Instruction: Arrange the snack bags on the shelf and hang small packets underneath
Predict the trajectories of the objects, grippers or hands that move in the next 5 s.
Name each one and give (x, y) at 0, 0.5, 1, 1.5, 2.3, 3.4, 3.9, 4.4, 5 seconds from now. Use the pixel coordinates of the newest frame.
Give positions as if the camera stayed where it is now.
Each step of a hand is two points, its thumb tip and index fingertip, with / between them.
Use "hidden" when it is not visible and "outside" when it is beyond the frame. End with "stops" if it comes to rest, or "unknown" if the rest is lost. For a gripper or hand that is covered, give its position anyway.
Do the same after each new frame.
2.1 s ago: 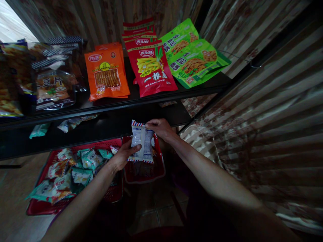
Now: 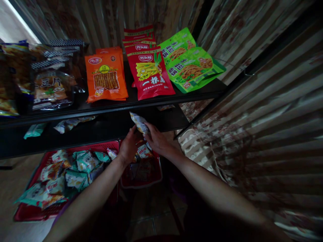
white and orange snack packet with striped edges: (140, 124) (146, 126) (143, 123) (148, 124) (146, 114) (145, 112) stops
small pale snack packet with striped edges: (166, 108) (166, 108) (166, 108) (166, 108) (166, 108) (166, 108) (163, 109) (166, 108) (160, 111)
left hand: (133, 128)/(139, 125) (139, 133)/(141, 134) (143, 129)/(143, 125) (149, 128)/(147, 124) (144, 122)/(143, 116) (141, 114)/(141, 112) (142, 115)/(141, 114) (140, 114)/(138, 113) (142, 109)/(139, 109)
right hand: (145, 135)/(143, 123) (152, 126)/(150, 126) (149, 130)/(149, 129) (155, 128)/(155, 129) (151, 125)/(151, 122) (148, 114)/(149, 112) (160, 112)/(160, 109) (167, 110)/(165, 111) (160, 110)/(159, 110)

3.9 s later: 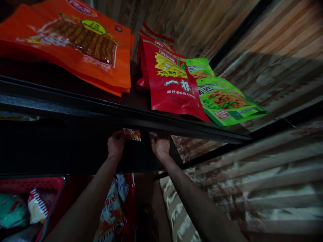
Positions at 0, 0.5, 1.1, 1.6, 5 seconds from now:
white and orange snack packet with striped edges: (132, 135) (131, 133) (135, 133) (145, 136) hidden
small pale snack packet with striped edges: (154, 135) (156, 135) (148, 136) hidden (128, 135)
left hand: (125, 136)/(124, 133) (123, 133)/(120, 132) (131, 128)/(125, 127) (140, 131)/(135, 130) unknown
right hand: (152, 139)/(151, 135) (158, 137)/(155, 138) (152, 135)/(150, 135) (153, 138)/(149, 138) unknown

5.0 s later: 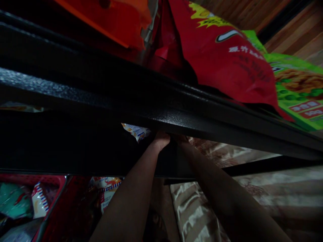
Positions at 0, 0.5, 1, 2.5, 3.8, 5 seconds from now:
white and orange snack packet with striped edges: hidden hidden hidden (110, 183) outside outside

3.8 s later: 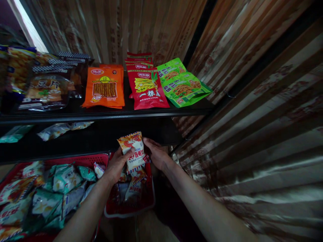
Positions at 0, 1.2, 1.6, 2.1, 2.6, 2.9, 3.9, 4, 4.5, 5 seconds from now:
white and orange snack packet with striped edges: (133, 152) (139, 148) (137, 147) (133, 143) (127, 148) (124, 156) (127, 154) (127, 154) (121, 158) (126, 164)
left hand: (134, 149)/(132, 142) (134, 159)/(132, 152) (131, 155)/(128, 150) (128, 154)/(126, 155) (112, 145)/(109, 147) (110, 142)/(107, 143) (110, 141)/(107, 144) (110, 141)/(108, 144) (108, 140)/(104, 146) (118, 144)/(114, 150)
right hand: (144, 140)/(142, 141) (147, 135)/(149, 136) (149, 135)/(151, 136) (146, 142)/(150, 142) (135, 163)/(139, 162) (125, 178)/(129, 175) (123, 177)/(127, 175) (122, 177)/(128, 175) (129, 181)/(130, 172) (135, 147)/(135, 150)

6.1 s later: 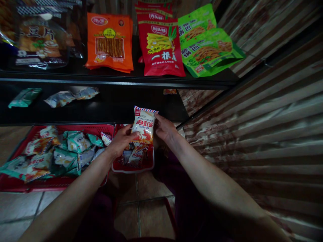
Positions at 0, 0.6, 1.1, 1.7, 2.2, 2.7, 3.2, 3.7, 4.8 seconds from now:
white and orange snack packet with striped edges: (144, 126) (136, 120) (135, 118) (137, 116) (132, 118) (132, 115) (138, 115) (127, 118) (143, 131)
left hand: (141, 133)/(140, 127) (137, 127)/(134, 123) (131, 123)/(133, 121) (134, 126)/(135, 121) (130, 120)/(133, 119) (129, 120)/(131, 118) (126, 117)/(125, 117) (126, 115)/(127, 113) (140, 124)/(141, 120)
right hand: (154, 113)/(153, 114) (145, 117)/(145, 119) (144, 124)/(145, 120) (146, 121)/(147, 117) (143, 122)/(145, 120) (136, 129)/(140, 128) (141, 128)/(141, 127) (138, 133)/(135, 135) (150, 114)/(152, 116)

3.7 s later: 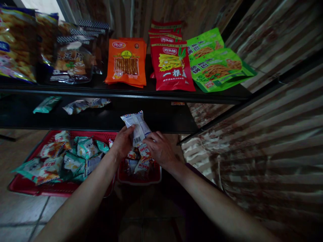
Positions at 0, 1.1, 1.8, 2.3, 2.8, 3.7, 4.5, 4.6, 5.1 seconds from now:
white and orange snack packet with striped edges: (137, 128) (153, 142) (153, 145) (142, 133) (139, 131) (139, 132) (140, 135) (140, 134) (144, 132)
left hand: (137, 125)/(138, 123) (150, 134)/(150, 130) (146, 132)/(146, 132) (126, 126)/(128, 125) (124, 125)/(127, 124) (124, 123)/(126, 122) (127, 126)/(126, 122) (126, 125)/(126, 122) (128, 125)/(130, 124)
right hand: (147, 143)/(143, 145) (159, 126)/(161, 127) (156, 126)/(157, 127) (155, 132)/(157, 131) (151, 138)/(154, 137) (148, 142)/(151, 139) (151, 143)/(152, 140) (151, 142)/(152, 140) (154, 136)/(157, 135)

